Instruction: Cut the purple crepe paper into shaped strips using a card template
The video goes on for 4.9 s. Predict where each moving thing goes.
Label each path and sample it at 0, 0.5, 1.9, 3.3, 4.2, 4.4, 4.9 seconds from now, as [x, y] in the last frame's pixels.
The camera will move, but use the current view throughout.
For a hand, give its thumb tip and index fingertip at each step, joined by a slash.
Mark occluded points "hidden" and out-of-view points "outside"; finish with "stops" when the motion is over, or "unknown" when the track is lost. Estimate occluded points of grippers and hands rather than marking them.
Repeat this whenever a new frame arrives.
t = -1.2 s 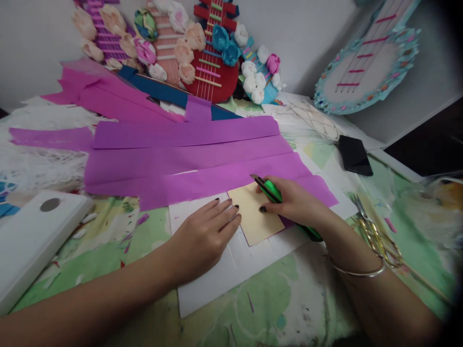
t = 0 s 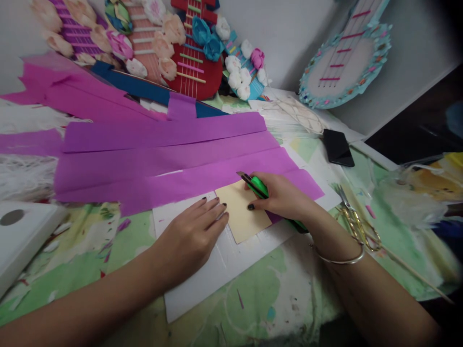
green and black utility knife: [270, 200] [272, 200] [278, 200] [284, 195] [303, 182] [300, 183] [296, 189]
left hand: [217, 224]/[230, 217] [218, 223]/[231, 217] [252, 231]/[247, 200] [254, 236]/[248, 201] [247, 248]/[247, 198] [246, 246]/[248, 198] [245, 242]/[250, 200]
right hand: [250, 205]/[246, 189] [250, 205]/[250, 190] [254, 190]/[258, 188] [261, 174]/[274, 162] [267, 168]/[270, 161] [265, 170]/[270, 160] [263, 174]/[268, 161]

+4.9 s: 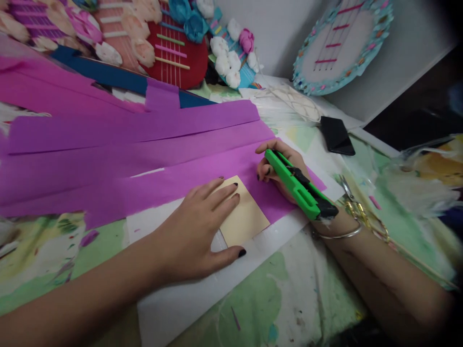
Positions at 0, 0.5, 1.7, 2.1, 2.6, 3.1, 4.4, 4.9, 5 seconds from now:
green and black utility knife: [296, 183] [324, 161] [329, 152] [306, 169] [296, 177] [296, 178] [294, 183] stops
left hand: [239, 247]/[244, 198] [240, 246]/[244, 197] [223, 241]/[242, 198] stops
right hand: [256, 167]/[262, 152] [274, 148]/[256, 144] [265, 159]/[265, 161] [253, 171]/[251, 168] [246, 175]/[245, 171] [246, 175]/[246, 170] [245, 178]/[245, 173] stops

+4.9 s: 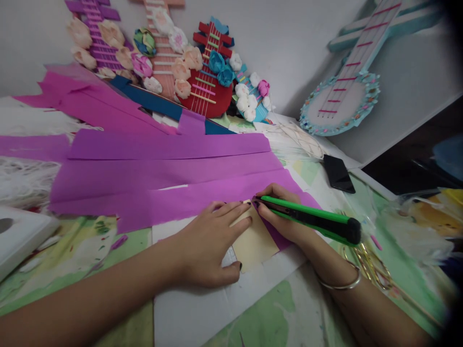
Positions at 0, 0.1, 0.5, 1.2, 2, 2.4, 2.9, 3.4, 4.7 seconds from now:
green and black utility knife: [305, 215] [304, 215] [306, 214] [307, 215] [312, 217] [309, 218] [306, 224] [302, 233] [305, 242]
left hand: [236, 263]/[254, 222] [236, 262]/[254, 223] [236, 263]/[254, 223] [237, 263]/[255, 223] [235, 262]/[255, 222] [235, 262]/[255, 219] [248, 265]/[258, 216] [252, 268]/[260, 216] [253, 268]/[259, 215]
right hand: [259, 204]/[260, 200] [259, 204]/[259, 200] [260, 205]/[260, 200] [260, 206]/[262, 203] [262, 208]/[263, 204] [261, 210]/[262, 205] [265, 214]/[260, 206] [272, 217]/[264, 202] [274, 223]/[262, 211]

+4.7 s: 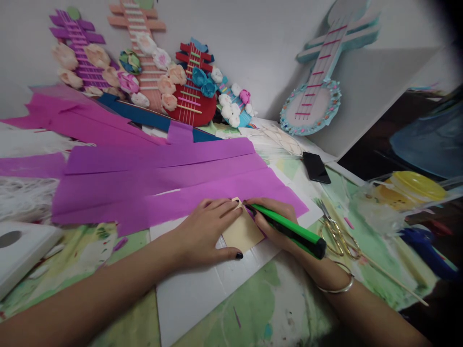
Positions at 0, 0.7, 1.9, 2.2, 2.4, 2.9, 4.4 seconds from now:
green and black utility knife: [284, 226] [288, 227] [294, 230] [297, 230] [295, 229] [301, 231] [314, 236]
left hand: [242, 254]/[246, 209] [242, 255]/[246, 209] [243, 256]/[246, 210] [242, 255]/[246, 209] [241, 255]/[247, 209] [242, 254]/[250, 214] [240, 249]/[251, 219]
right hand: [258, 213]/[247, 204] [261, 215]/[249, 207] [264, 218]/[252, 210] [265, 218]/[252, 211] [265, 218]/[252, 211] [267, 219]/[255, 215] [272, 226]/[261, 224]

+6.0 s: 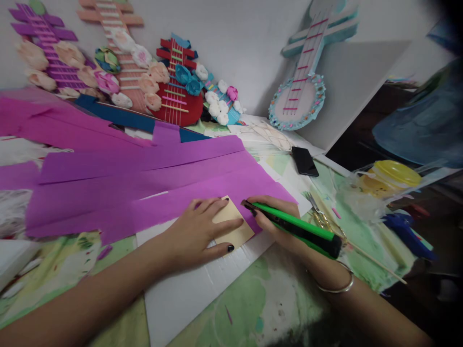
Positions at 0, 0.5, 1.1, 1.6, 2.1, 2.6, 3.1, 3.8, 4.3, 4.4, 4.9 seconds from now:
green and black utility knife: [291, 225] [284, 239] [285, 241] [286, 247] [285, 251] [294, 256] [296, 261] [298, 266] [307, 272] [305, 271] [306, 279]
right hand: [258, 212]/[249, 203] [258, 228]/[247, 210] [260, 232]/[247, 214] [263, 234]/[248, 218] [262, 237]/[248, 219] [266, 238]/[250, 222] [267, 241]/[253, 229] [271, 244]/[255, 230] [274, 249]/[257, 236] [275, 249]/[257, 236] [279, 255]/[260, 238]

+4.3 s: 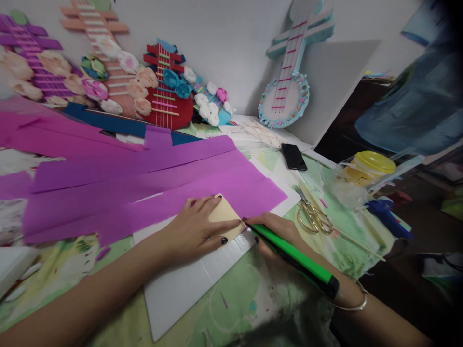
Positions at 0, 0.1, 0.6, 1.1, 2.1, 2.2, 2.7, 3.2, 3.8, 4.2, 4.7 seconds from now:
green and black utility knife: [291, 254] [290, 254] [293, 262] [289, 262] [300, 267] [299, 266] [308, 268] [292, 187] [232, 170] [234, 171] [236, 171]
left hand: [224, 237]/[239, 221] [225, 238]/[239, 221] [224, 238]/[239, 223] [224, 237]/[240, 223] [223, 237]/[240, 222] [223, 237]/[239, 222] [224, 238]/[239, 222] [224, 238]/[238, 222] [232, 244]/[239, 221] [230, 245]/[238, 221] [226, 240]/[237, 220]
right hand: [263, 238]/[246, 227] [264, 238]/[246, 227] [269, 244]/[250, 229] [269, 246]/[250, 231] [274, 250]/[256, 238] [273, 250]/[256, 239] [276, 251]/[262, 240] [253, 194]/[250, 176] [215, 174]/[211, 167] [218, 169]/[214, 172] [222, 167]/[215, 170]

